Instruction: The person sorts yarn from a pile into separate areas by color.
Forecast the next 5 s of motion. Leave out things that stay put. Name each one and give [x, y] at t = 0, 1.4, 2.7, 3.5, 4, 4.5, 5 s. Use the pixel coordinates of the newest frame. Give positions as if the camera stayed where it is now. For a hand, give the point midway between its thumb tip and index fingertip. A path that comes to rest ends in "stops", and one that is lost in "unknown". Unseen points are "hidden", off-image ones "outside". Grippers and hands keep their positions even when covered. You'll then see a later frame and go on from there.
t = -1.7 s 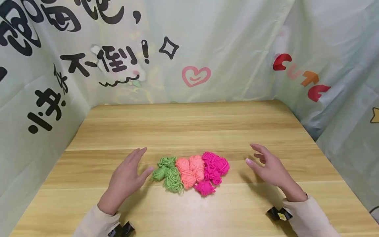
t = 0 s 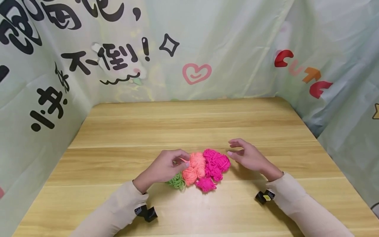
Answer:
small magenta yarn ball: [206, 184] [206, 184] hidden [210, 188] [211, 186] [212, 182] [212, 175]
left hand: [193, 164] [217, 188] [219, 187] [219, 185] [220, 187] [222, 184] [222, 180]
right hand: [232, 148] [220, 157] [219, 159] [221, 158] [222, 156] [223, 154] [225, 150]

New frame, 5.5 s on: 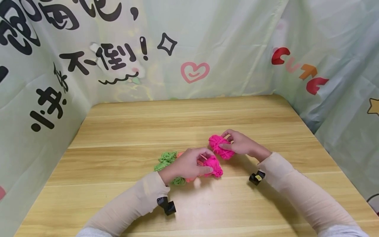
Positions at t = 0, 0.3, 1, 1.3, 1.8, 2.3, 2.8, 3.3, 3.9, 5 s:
large magenta yarn skein: [221, 147] [222, 145] [225, 142] [226, 140] [228, 137] [231, 133] [234, 130] [236, 129] [240, 127] [247, 124]
small magenta yarn ball: [211, 164] [210, 161] [209, 154] [209, 151] [207, 149] [206, 147] [208, 145] [209, 143] [211, 140] [213, 138]
left hand: [218, 166] [217, 160] [214, 151] [213, 148] [212, 147] [212, 145] [213, 142] [214, 140] [216, 137] [218, 134]
right hand: [224, 143] [224, 140] [228, 137] [229, 135] [232, 132] [235, 129] [238, 126] [240, 125] [244, 123] [251, 121]

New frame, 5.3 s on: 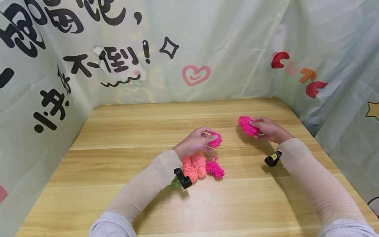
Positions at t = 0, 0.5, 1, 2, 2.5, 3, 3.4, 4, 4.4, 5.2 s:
small magenta yarn ball: [215, 140] [216, 138] [217, 138] [217, 134] [218, 131] [223, 130] [227, 129] [231, 132] [236, 133] [239, 133]
left hand: [220, 137] [222, 135] [223, 134] [222, 130] [224, 127] [229, 126] [232, 125] [236, 128] [239, 131] [242, 134]
right hand: [253, 123] [254, 122] [256, 123] [258, 125] [260, 125] stops

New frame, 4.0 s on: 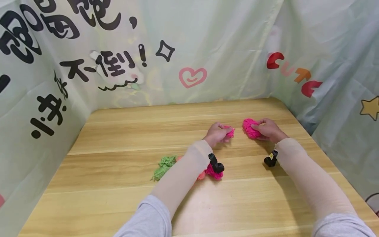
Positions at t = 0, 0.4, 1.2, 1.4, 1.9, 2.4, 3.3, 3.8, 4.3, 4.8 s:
small magenta yarn ball: [229, 132] [233, 133] [236, 133] [239, 131] stops
left hand: [233, 129] [236, 131] [240, 134] [244, 134] [246, 133] [246, 130] [244, 128] [237, 126] [229, 122] [220, 123]
right hand: [258, 126] [258, 126] [258, 127] [258, 125] [260, 123] [262, 120] [262, 119] [265, 114] [264, 110] [256, 113]

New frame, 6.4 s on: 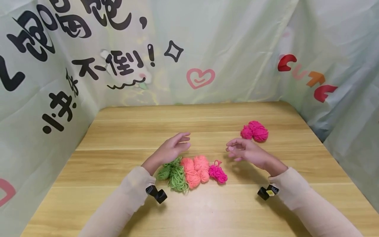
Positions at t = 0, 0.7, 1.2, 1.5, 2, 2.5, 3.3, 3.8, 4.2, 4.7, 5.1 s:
small loose magenta yarn bundle: [218, 174] [218, 174] [218, 174] [217, 173] [217, 173] [217, 172] [219, 166] [221, 160] [223, 153] [227, 148] [229, 142]
left hand: [194, 139] [183, 151] [180, 158] [181, 161] [181, 163] unknown
right hand: [232, 148] [225, 164] [222, 172] [221, 174] [219, 177] [217, 176] [219, 168] [221, 160] [224, 153] [228, 146] [230, 141]

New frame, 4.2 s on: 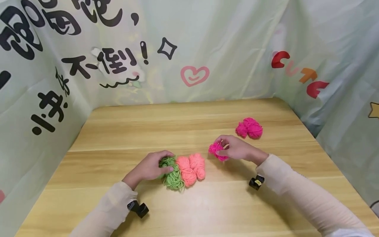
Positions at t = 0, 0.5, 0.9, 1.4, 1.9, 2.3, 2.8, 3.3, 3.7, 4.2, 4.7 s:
small loose magenta yarn bundle: [218, 151] [222, 145] [225, 140] [227, 135] [228, 132] [230, 131] [230, 131] [232, 131] [231, 133] [231, 133] hidden
right hand: [219, 150] [223, 144] [225, 138] [228, 132] [230, 130] [231, 129] [233, 130] [237, 131] [235, 129] [230, 124] [223, 129]

